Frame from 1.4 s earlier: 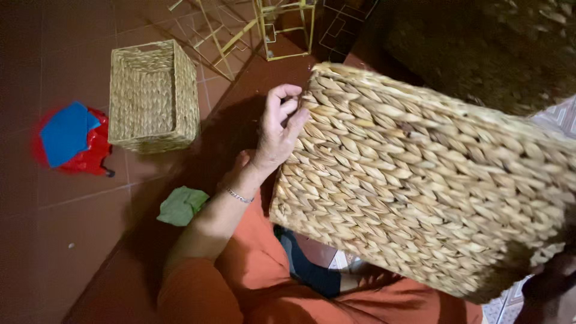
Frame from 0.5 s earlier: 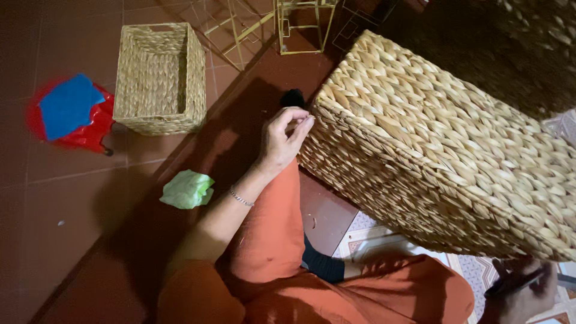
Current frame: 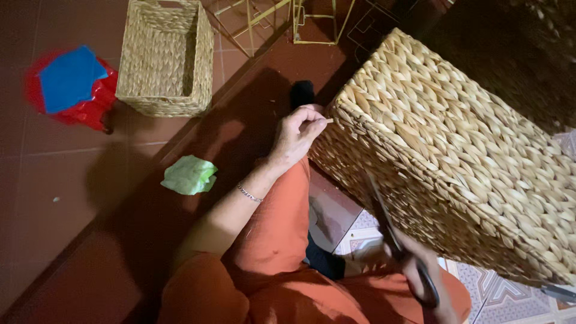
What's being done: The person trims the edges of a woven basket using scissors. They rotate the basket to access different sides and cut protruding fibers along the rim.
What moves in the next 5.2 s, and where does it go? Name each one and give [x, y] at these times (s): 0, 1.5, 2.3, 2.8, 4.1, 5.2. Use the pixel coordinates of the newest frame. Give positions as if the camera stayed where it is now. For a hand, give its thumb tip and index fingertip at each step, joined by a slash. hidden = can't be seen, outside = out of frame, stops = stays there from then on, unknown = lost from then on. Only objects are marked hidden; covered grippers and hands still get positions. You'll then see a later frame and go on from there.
black scissors: [398, 245] [395, 219] [406, 190] [444, 232] [415, 245] [368, 196]
left hand: [323, 122]/[321, 121] [348, 103]/[353, 89] [380, 117]/[374, 112] [294, 66]/[305, 55] [342, 133]/[338, 135] [330, 137]/[326, 141]
right hand: [403, 254]/[391, 234] [397, 247]/[415, 209] [417, 216]/[427, 181] [441, 254]/[465, 220] [410, 266]/[414, 232] [369, 210]/[363, 189]

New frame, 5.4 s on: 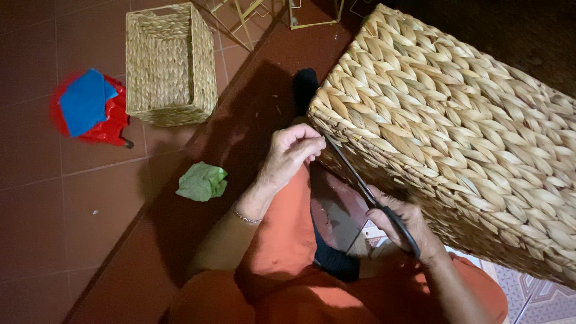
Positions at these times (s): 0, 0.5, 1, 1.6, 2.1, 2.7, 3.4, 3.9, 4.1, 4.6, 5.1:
black scissors: [372, 200] [364, 194] [371, 201] [426, 271] [448, 281] [447, 258] [460, 259] [446, 252] [450, 253] [456, 260] [435, 246]
left hand: [320, 142]/[321, 146] [318, 137]/[318, 144] [314, 140]/[315, 146] [331, 170]/[333, 167] [393, 178]/[390, 182] [388, 190]/[389, 188] [392, 197]/[389, 196] [382, 191]/[382, 190] [383, 192]/[383, 191] [386, 197]/[385, 196] [380, 194]/[380, 193]
right hand: [372, 215]/[373, 192] [363, 214]/[366, 184] [367, 220]/[361, 207] [428, 292]/[420, 250] outside/[444, 266] [465, 273]/[435, 253] [503, 285]/[446, 262] [455, 267]/[445, 257] [457, 268]/[456, 276] [497, 286]/[445, 266] [441, 260]/[434, 260]

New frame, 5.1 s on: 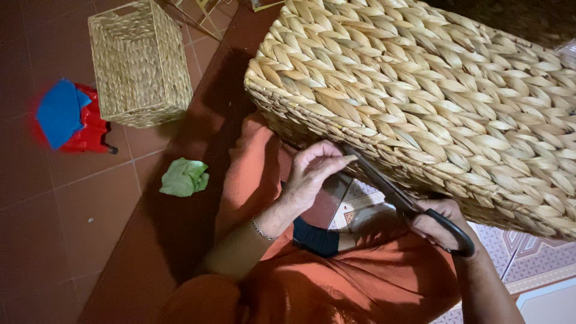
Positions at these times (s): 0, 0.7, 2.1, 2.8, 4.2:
large woven basket: [412, 112] [412, 112] [412, 112] [412, 112] [437, 85]
black scissors: [409, 207] [434, 244] [406, 204] [386, 193] outside
left hand: [341, 162]/[341, 161] [330, 149]/[334, 143] [325, 140]/[327, 140] [324, 143]/[324, 143] [282, 51]/[248, 25]
right hand: [415, 219]/[411, 221] [450, 257]/[427, 227] [408, 211]/[393, 192] [397, 202]/[389, 210] [574, 183]/outside

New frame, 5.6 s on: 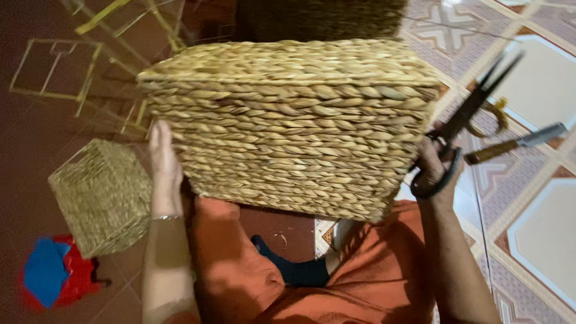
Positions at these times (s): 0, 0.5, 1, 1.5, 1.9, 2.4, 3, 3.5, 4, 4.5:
large woven basket: [290, 128] [315, 129] [317, 127] [316, 128] [314, 127] stops
black scissors: [452, 128] [460, 144] [463, 154] [462, 152] [467, 155] [483, 161] [479, 184] [473, 189] [477, 206] [362, 215]
left hand: [158, 121]/[157, 116] [171, 122]/[168, 115] [263, 122]/[254, 113] [251, 118]/[254, 117] [258, 125]/[254, 124] [311, 83]/[301, 91] [182, 116]/[185, 132] [200, 159]/[204, 164] [282, 160]/[269, 163] [266, 159]/[262, 160]
right hand: [424, 141]/[436, 125] [441, 147]/[446, 138] [445, 155]/[446, 165] [442, 157]/[441, 154] [441, 158]/[456, 140] [460, 166]/[469, 156] [464, 183]/[461, 185] [465, 184]/[462, 180] [472, 205]/[475, 185] [382, 227]/[357, 220]

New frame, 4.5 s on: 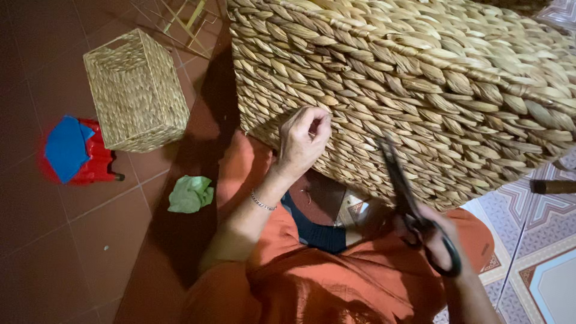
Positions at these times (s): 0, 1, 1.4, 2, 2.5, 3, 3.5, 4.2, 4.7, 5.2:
black scissors: [409, 209] [377, 183] [377, 187] [384, 191] [383, 191] [376, 184] [372, 181] [372, 189] [400, 216] [389, 207]
left hand: [327, 117]/[324, 117] [325, 124]/[320, 124] [324, 126]/[322, 125] [328, 125]/[324, 121] [325, 123]/[321, 121] [321, 125]/[316, 125] [319, 124]/[315, 125] [315, 122]/[312, 124] [300, 149]/[299, 144] [286, 104]/[283, 99]
right hand: [435, 231]/[397, 211] [383, 188]/[385, 209] [380, 196]/[381, 209] [407, 195]/[381, 209] [414, 195]/[370, 193] [397, 184]/[381, 205] [386, 182]/[371, 192] [379, 195]/[377, 205] [405, 237]/[398, 202] [393, 221]/[387, 198]

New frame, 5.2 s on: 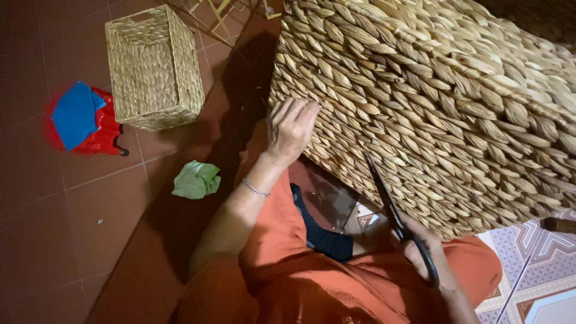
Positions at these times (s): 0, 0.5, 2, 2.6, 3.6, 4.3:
large woven basket: [423, 112] [423, 112] [423, 112] [422, 111] [420, 113] [406, 117]
black scissors: [400, 227] [371, 188] [365, 176] [385, 211] [527, 261] [532, 211]
left hand: [314, 110]/[313, 105] [312, 113]/[310, 113] [314, 111]/[311, 111] [272, 99]/[259, 81] [282, 51]/[285, 40] [279, 35]/[276, 23]
right hand: [405, 242]/[399, 217] [379, 191]/[369, 198] [361, 181]/[365, 179] [388, 226]/[381, 197] [503, 259]/[505, 249] [499, 206]/[520, 199]

